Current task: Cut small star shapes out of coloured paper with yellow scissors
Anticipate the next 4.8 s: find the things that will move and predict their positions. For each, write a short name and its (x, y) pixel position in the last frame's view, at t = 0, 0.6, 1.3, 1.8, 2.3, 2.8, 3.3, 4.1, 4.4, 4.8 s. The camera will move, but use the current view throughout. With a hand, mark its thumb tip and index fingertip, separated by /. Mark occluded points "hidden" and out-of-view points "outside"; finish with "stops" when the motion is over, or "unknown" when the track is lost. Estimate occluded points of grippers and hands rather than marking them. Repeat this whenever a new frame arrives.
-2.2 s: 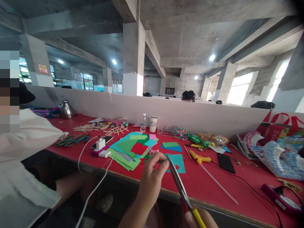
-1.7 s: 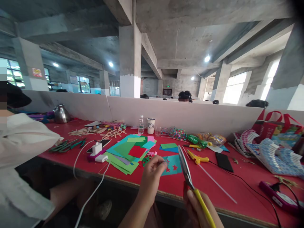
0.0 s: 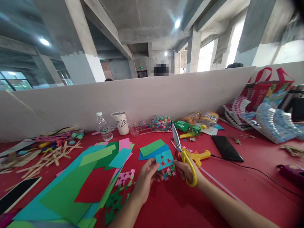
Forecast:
yellow-handled scissors: (182, 156) (179, 158) (180, 159) (173, 165) (168, 163) (195, 193) (196, 199) (198, 199) stops
turquoise paper with star cut-outs: (164, 160) (162, 171) (161, 170) (158, 168) (143, 164) (146, 169) (148, 170) (156, 172) stops
left hand: (159, 163)/(161, 164) (163, 167)/(163, 171) (165, 167)/(163, 173) (166, 169)/(167, 175) (156, 164)/(156, 172) (160, 166)/(162, 174) (160, 166)/(164, 173) (167, 167)/(168, 173) (167, 167)/(168, 175) (168, 167)/(169, 177)
right hand: (172, 160)/(180, 170) (171, 165)/(177, 171) (171, 165)/(178, 174) (168, 174)/(173, 175) (160, 168)/(169, 174) (187, 203)/(199, 212) (190, 211)/(202, 219) (197, 212)/(193, 208) (196, 214)/(198, 216) (189, 212)/(206, 227)

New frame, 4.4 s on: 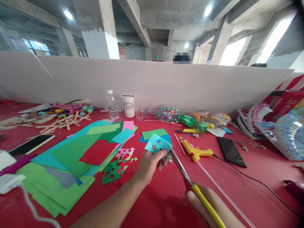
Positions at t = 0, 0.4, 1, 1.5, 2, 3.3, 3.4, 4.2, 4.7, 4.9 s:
turquoise paper with star cut-outs: (158, 145) (159, 145) (159, 145) (158, 145) (158, 145) (159, 148) (159, 148) (158, 147) (162, 150) (161, 150)
left hand: (166, 149)/(165, 157) (167, 150)/(166, 159) (167, 150)/(167, 158) (167, 150)/(166, 158) (167, 150)/(166, 158) (166, 148)/(165, 150) (166, 149)/(164, 153) (162, 147)/(161, 148) (166, 147)/(165, 149) (167, 149)/(165, 150)
right hand: (186, 195)/(187, 198) (180, 192)/(193, 209) (181, 186)/(192, 206) (183, 185)/(193, 207) (182, 185)/(193, 205) (187, 184)/(189, 205) (187, 184)/(189, 206) (183, 182)/(189, 203) (187, 182)/(189, 204) (186, 182)/(186, 204)

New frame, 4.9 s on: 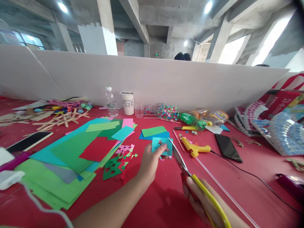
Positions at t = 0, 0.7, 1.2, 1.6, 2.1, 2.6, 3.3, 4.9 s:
yellow-handled scissors: (192, 177) (187, 178) (188, 176) (185, 164) (180, 166) (178, 171) (181, 173) hidden
turquoise paper with star cut-outs: (162, 146) (162, 147) (162, 147) (162, 138) (157, 138) (154, 146) (153, 144) (149, 141)
left hand: (167, 144)/(165, 146) (167, 145)/(166, 145) (167, 145)/(165, 145) (164, 142)/(164, 145) (164, 139)/(162, 138) (156, 145)/(156, 148) (154, 147)/(153, 152) (155, 148)/(153, 148)
right hand: (186, 175)/(186, 196) (180, 176)/(184, 198) (180, 174)/(184, 195) (176, 161)/(178, 180) (173, 163)/(176, 179) (172, 171)/(177, 186) (174, 173)/(179, 192) unknown

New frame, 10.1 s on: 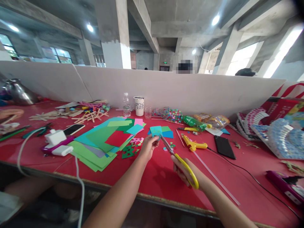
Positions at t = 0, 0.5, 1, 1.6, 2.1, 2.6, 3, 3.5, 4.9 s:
yellow-handled scissors: (177, 156) (167, 149) (178, 149) (181, 152) (183, 151) (182, 150) (181, 150) (180, 151) (181, 161)
turquoise paper with star cut-outs: (156, 131) (149, 127) (152, 119) (152, 117) (153, 117) (153, 116) (156, 117) (157, 113) (153, 110)
left hand: (160, 137)/(158, 138) (156, 130)/(154, 131) (161, 124)/(159, 127) (162, 122)/(158, 126) (162, 123)/(158, 127) (162, 122)/(160, 126) (166, 121)/(161, 123) (164, 117)/(161, 124) (154, 122)/(153, 124)
right hand: (171, 155)/(175, 170) (162, 147)/(166, 160) (172, 148)/(172, 162) (173, 150)/(174, 166) (174, 149)/(180, 166) (174, 149)/(180, 164) (171, 147)/(178, 162) (171, 148)/(177, 163) (171, 161)/(179, 172)

